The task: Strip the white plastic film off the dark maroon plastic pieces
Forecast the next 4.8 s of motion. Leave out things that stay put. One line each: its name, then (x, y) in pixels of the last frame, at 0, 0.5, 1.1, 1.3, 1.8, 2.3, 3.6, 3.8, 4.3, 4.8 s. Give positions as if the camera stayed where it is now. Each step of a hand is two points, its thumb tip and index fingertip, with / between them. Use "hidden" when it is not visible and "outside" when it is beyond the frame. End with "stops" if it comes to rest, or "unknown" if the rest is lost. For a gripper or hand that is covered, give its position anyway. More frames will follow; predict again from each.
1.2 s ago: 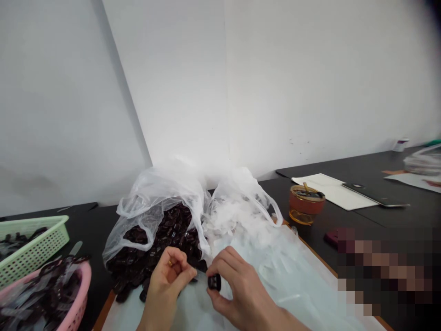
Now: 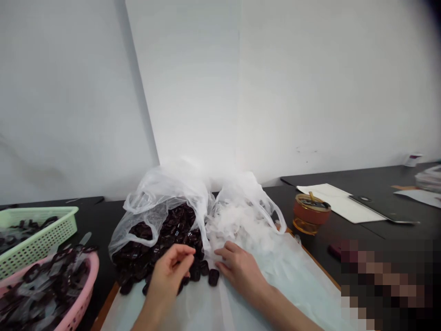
dark maroon plastic piece: hidden hidden (211, 278) (210, 268) (200, 256) (206, 263) (209, 266) (209, 267) (208, 271) (208, 274)
translucent white plastic strip: hidden (213, 257) (217, 260) (223, 253) (215, 259) (217, 261) (217, 270) (218, 270) hidden hidden
left hand: (196, 254)/(194, 253) (203, 265)/(205, 261) (211, 289)/(217, 274) (211, 279)/(212, 262) (196, 259)/(196, 255) (204, 260)/(202, 267) (211, 274)/(204, 262) (211, 274)/(205, 263) (210, 278)/(205, 260) (213, 286)/(205, 260)
right hand: (221, 263)/(214, 257) (218, 259)/(212, 260) (219, 263)/(222, 260) (226, 252)/(227, 249) (216, 262)/(218, 260) (219, 255)/(220, 263) (216, 265)/(222, 268) (217, 265)/(225, 267) (214, 273)/(217, 270) (211, 277)/(206, 275)

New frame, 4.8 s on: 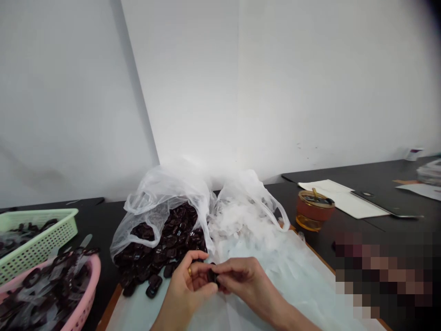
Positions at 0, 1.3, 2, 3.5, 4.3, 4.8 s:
dark maroon plastic piece: (212, 274) (217, 274) (215, 270) (216, 273) (220, 280) (220, 280)
left hand: (218, 286)/(208, 260) (219, 281)/(218, 275) (215, 275)/(211, 263) (222, 281)/(216, 269) (209, 271)/(198, 263) (215, 272)/(212, 278)
right hand: (216, 277)/(210, 275) (227, 264)/(228, 270) (222, 271)/(218, 272) (221, 280)/(216, 283) (217, 299)/(216, 280) (220, 293)/(214, 274)

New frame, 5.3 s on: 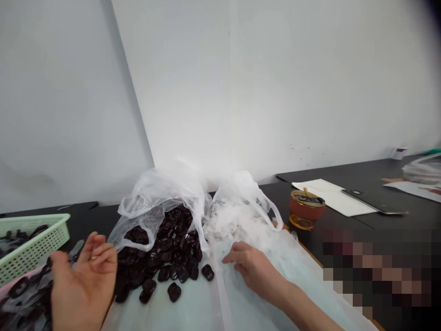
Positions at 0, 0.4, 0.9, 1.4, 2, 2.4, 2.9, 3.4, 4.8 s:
dark maroon plastic piece: (207, 272) (207, 272) (207, 272) (207, 273) (207, 273) (203, 272) (197, 268) (200, 266) (204, 264)
translucent white plastic strip: hidden (220, 269) (215, 266) (211, 279) (222, 249) (221, 259) (216, 261) (214, 266) (211, 268)
right hand: (240, 265)/(224, 265) (222, 268)/(219, 272) (219, 259)/(223, 262) (222, 291)/(214, 286) (229, 250)/(227, 253) (224, 254)/(226, 262) (221, 259)/(217, 261) (217, 267)/(218, 267) (212, 268)/(216, 274)

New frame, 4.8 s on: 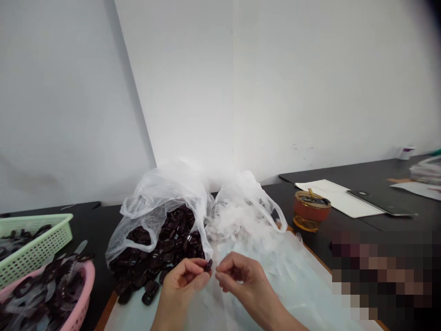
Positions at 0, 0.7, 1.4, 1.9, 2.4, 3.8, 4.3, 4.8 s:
dark maroon plastic piece: (208, 267) (210, 269) (209, 280) (209, 279) (212, 279) (216, 279) (221, 285) (211, 274)
left hand: (209, 271)/(202, 278) (208, 275)/(203, 280) (210, 288)/(205, 275) (211, 285)/(203, 267) (213, 285)/(206, 268) unknown
right hand: (216, 270)/(220, 276) (217, 269)/(221, 277) (215, 282)/(208, 280) (217, 282)/(210, 286) (220, 289)/(216, 294) (221, 267)/(220, 268) (215, 266)/(221, 267) (213, 284)/(210, 275)

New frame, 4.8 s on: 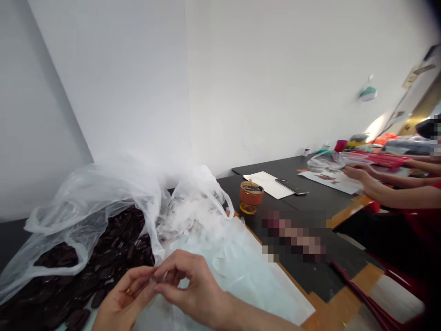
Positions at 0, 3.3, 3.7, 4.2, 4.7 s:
dark maroon plastic piece: (154, 279) (165, 288) (99, 264) outside hidden
right hand: (156, 289)/(154, 280) (160, 301)/(157, 286) (188, 246)/(184, 244) (195, 253)/(184, 252) (196, 253)/(190, 260)

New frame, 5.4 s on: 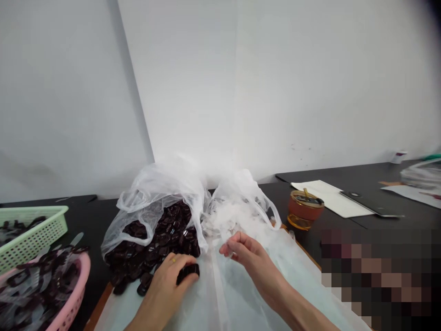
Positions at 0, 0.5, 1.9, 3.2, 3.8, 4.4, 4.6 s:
dark maroon plastic piece: (192, 269) hidden (203, 269) (203, 268) (206, 266) stops
translucent white plastic strip: (225, 249) (220, 253) (210, 266) (210, 269) (210, 267) (212, 267) (214, 264)
left hand: (193, 274)/(198, 266) (213, 271)/(217, 272) (202, 269)/(203, 254) (208, 276)/(203, 260) (206, 270)/(205, 262) (207, 269)/(206, 264) (207, 268)/(206, 269)
right hand: (230, 240)/(231, 250) (229, 242)/(230, 250) (208, 270)/(214, 272) (212, 273)/(214, 278) (213, 270)/(213, 272) (215, 265)/(215, 266) (218, 266)/(211, 262)

